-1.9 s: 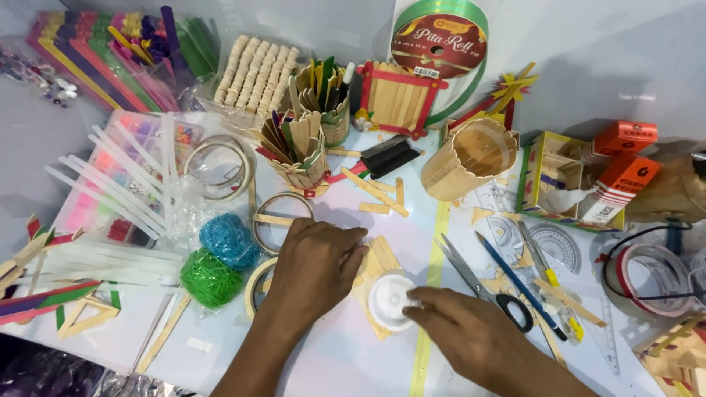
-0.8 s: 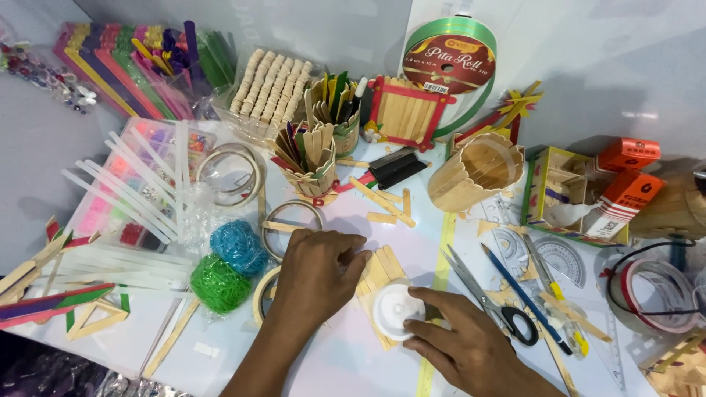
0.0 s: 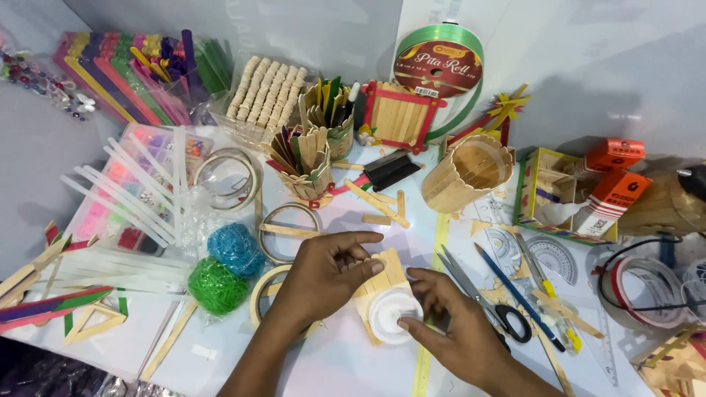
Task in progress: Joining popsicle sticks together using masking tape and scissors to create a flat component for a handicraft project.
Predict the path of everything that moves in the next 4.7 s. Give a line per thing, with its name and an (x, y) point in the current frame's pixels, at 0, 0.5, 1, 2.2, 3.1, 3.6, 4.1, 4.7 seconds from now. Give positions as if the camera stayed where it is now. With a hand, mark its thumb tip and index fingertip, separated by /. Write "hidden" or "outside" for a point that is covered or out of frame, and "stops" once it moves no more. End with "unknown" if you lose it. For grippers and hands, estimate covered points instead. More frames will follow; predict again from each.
taped popsicle stick panel: (385, 292) (428, 260) (437, 253) (438, 254) (437, 254) (438, 253) (442, 252) (443, 252)
round white plastic lid: (395, 315) (428, 281) (435, 275) (435, 275) (434, 276) (434, 274) (441, 274) (440, 274)
left hand: (382, 264)/(383, 238) (409, 230)/(410, 217) (413, 251)/(413, 236) (414, 250)/(426, 248) (414, 251)/(425, 248) (410, 247)/(422, 242) (426, 269)/(429, 266) (432, 275)/(433, 266)
right hand: (403, 321)/(411, 273) (435, 285)/(430, 271) (441, 279)/(438, 262) (441, 279)/(439, 265) (440, 279)/(438, 263) (442, 279)/(438, 261) stops

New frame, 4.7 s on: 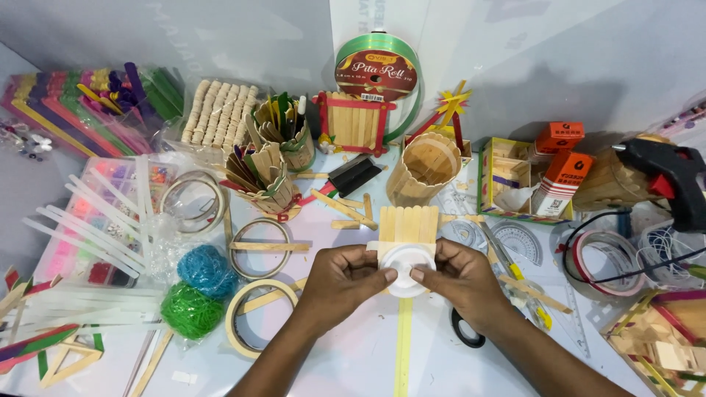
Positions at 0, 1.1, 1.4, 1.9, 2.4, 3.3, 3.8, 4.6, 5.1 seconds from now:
left hand: (396, 273)/(397, 264) (404, 271)/(401, 263) (401, 269)/(367, 285) (400, 265)/(401, 260) (400, 264)/(388, 274) (400, 264)/(400, 255) (400, 265)/(400, 258) (399, 264)/(398, 267) (389, 259)/(398, 260)

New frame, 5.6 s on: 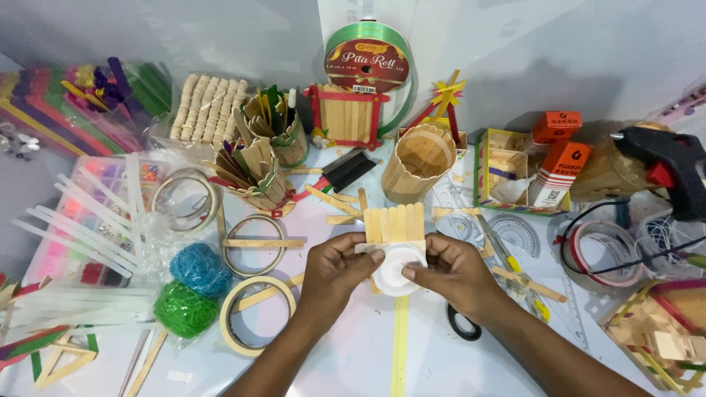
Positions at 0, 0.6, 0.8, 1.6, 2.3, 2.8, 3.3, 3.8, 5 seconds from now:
taped popsicle stick panel: (395, 247) (386, 246) (381, 244) (364, 246) (357, 243) stops
round white plastic lid: (398, 270) (394, 266) (401, 268) (430, 354) stops
cream masking tape roll: (258, 316) (258, 316) (258, 316) (258, 316) (258, 316) (258, 316) (268, 320) (363, 277) (394, 278)
left hand: (383, 254)/(387, 236) (372, 246)/(378, 244) (365, 242)/(362, 255) (360, 260)/(330, 207) (362, 294)/(351, 256) (290, 295)/(315, 252) (251, 299)/(283, 274) (331, 253)/(333, 235) (348, 250)/(368, 245)
right hand: (405, 272)/(400, 253) (403, 267)/(404, 254) (412, 261)/(407, 249) (426, 286)/(416, 269) (401, 276)/(379, 257) (402, 269)/(372, 252) (399, 275)/(376, 257) (394, 322)/(367, 287) (399, 291)/(404, 269)

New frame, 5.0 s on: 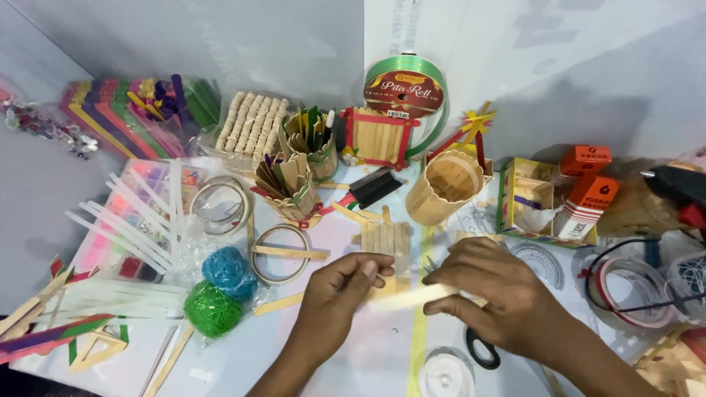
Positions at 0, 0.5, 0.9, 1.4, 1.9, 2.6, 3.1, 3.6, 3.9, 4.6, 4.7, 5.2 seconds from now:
cream masking tape roll: (419, 296) (435, 277) (444, 279) (460, 277) hidden hidden hidden hidden hidden (464, 275) (465, 274) (469, 271)
left hand: (373, 265)/(392, 262) (385, 262)/(392, 269) (383, 276)/(381, 289) (358, 278)/(354, 292) (353, 273)/(350, 290) (348, 276)/(333, 282) (350, 278)/(338, 290) (415, 324)/(412, 290) (408, 329)/(388, 282) (419, 332)/(406, 281) (421, 332)/(405, 279) (396, 332)/(373, 277)
right hand: (424, 308)/(429, 287) (427, 288)/(431, 267) (430, 288)/(414, 266) (448, 286)/(426, 284) (457, 285)/(416, 283) (449, 289)/(443, 296) (445, 288)/(441, 298) (440, 291)/(438, 300) (442, 291)/(439, 297) (452, 282)/(443, 277) (451, 284)/(450, 279) (459, 279)/(456, 278)

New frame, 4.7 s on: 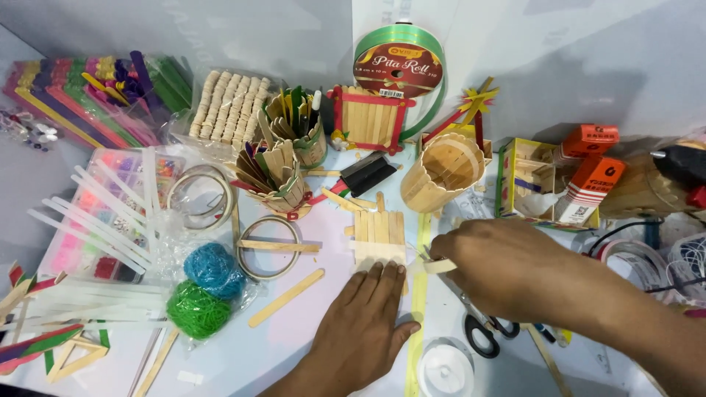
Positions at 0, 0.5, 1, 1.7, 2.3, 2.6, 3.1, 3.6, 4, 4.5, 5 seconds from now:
cream masking tape roll: (466, 265) (470, 262) (441, 260) (432, 238) (427, 232) (422, 231) (433, 238) (431, 236) (428, 235) stops
black-handled scissors: (472, 309) (472, 309) (472, 309) (472, 309) (483, 307) (483, 305) (456, 312) (431, 298) stops
left hand: (419, 324)/(401, 270) (393, 324)/(368, 268) (421, 281)/(413, 242) (413, 262)/(401, 255) (406, 258)/(391, 253) (403, 257)/(389, 250) (414, 264)/(401, 253) (413, 266)/(397, 259) (409, 263)/(392, 258) stops
right hand: (451, 275)/(449, 270) (459, 270)/(456, 269) (428, 269)/(406, 259) (505, 336)/(493, 295) (485, 340)/(490, 314) (490, 342)/(482, 310) (454, 353)/(459, 313) (422, 328)/(431, 291) (426, 322)/(432, 284) (429, 319)/(432, 282) (426, 325)/(434, 287)

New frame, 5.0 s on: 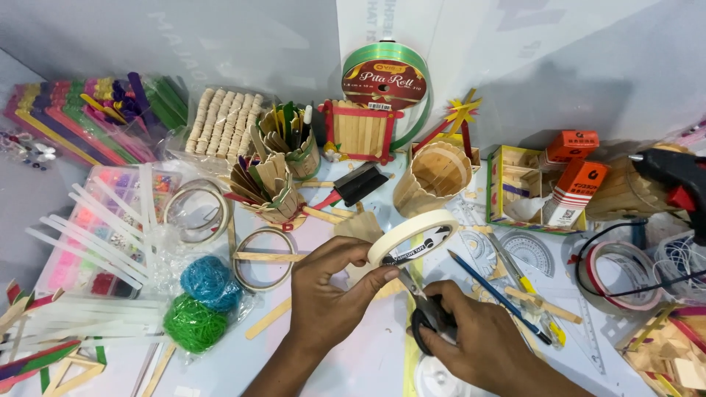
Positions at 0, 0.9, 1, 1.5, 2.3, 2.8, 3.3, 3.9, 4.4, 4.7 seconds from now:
cream masking tape roll: (414, 239) (424, 281) (436, 293) (444, 267) (444, 264) (453, 270) (462, 263) (467, 263) stops
black-handled scissors: (424, 302) (488, 288) (490, 291) (494, 301) (494, 301) (494, 301) (494, 301) hidden hidden hidden
left hand: (398, 268)/(384, 262) (418, 299)/(408, 275) (427, 309)/(419, 287) (404, 280)/(393, 236) (378, 253)/(384, 253) (380, 266)/(376, 281) (363, 282)/(358, 296) (361, 287)/(358, 302) stops
right hand: (421, 332)/(428, 294) (505, 313)/(507, 275) (488, 314)/(480, 259) (453, 301)/(426, 267) (456, 288)/(425, 259) (444, 280)/(423, 262) (456, 271)/(440, 274) (444, 273)/(438, 283) (443, 275)/(440, 289) (438, 278)/(433, 294)

